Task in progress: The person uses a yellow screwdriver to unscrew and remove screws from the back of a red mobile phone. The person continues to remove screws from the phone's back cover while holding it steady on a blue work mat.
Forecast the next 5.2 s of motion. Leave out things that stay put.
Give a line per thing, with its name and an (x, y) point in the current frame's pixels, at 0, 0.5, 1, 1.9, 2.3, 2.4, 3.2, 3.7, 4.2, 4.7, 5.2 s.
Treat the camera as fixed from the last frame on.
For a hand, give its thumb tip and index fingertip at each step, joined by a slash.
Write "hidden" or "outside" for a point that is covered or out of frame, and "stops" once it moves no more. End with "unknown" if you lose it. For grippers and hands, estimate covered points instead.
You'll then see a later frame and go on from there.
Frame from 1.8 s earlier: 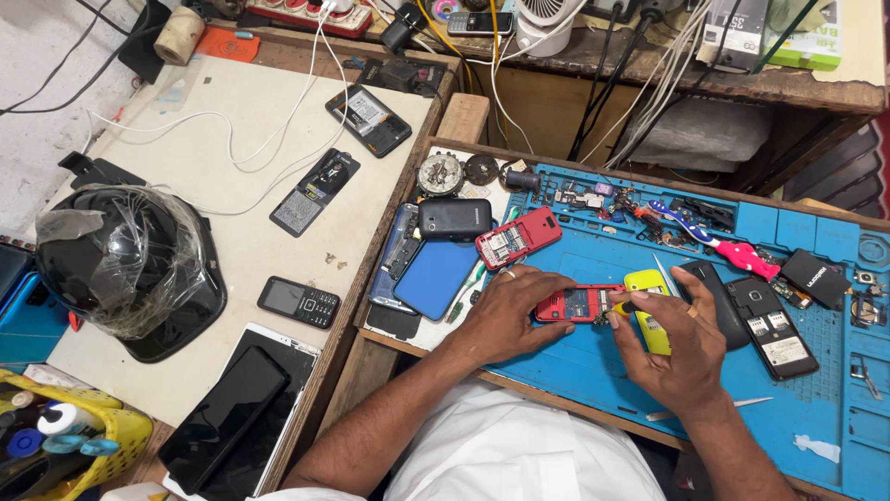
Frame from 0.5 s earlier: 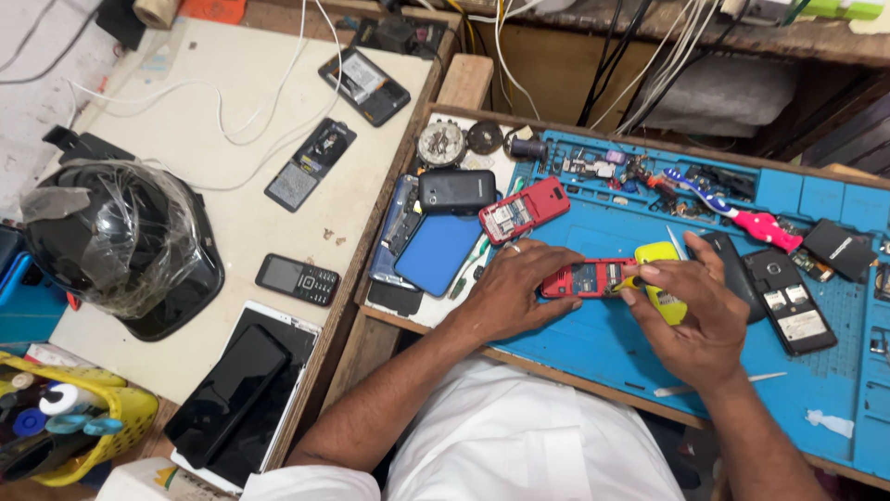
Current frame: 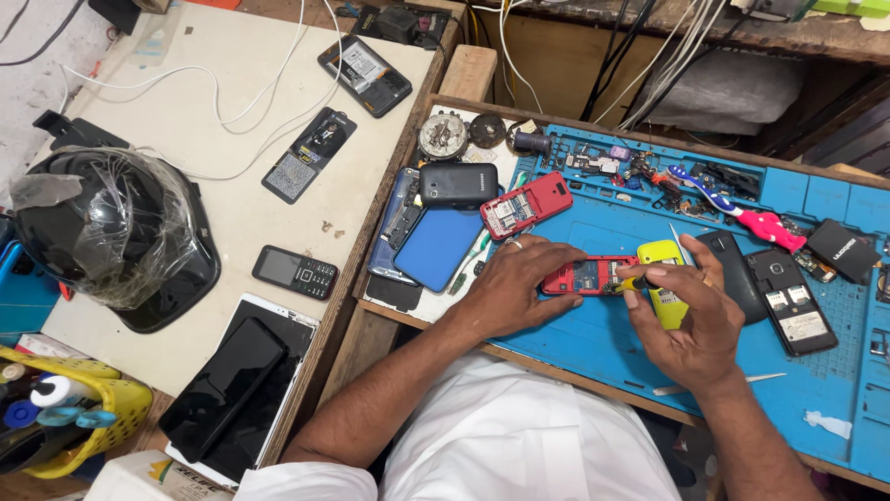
yellow and black screwdriver: (633, 283) (635, 284) (632, 285) (621, 289) (632, 287) (620, 293) (649, 266) (673, 256) (655, 261) (651, 266) (642, 277)
right hand: (626, 293)/(652, 274) (612, 291)/(650, 273) (614, 292)/(642, 274) (613, 299)/(633, 280) (620, 298)/(640, 277) (616, 302)/(632, 283) (632, 278)/(667, 252) (662, 270)/(705, 236) (645, 271)/(678, 241) (637, 275)/(669, 249) (621, 288)/(655, 265)

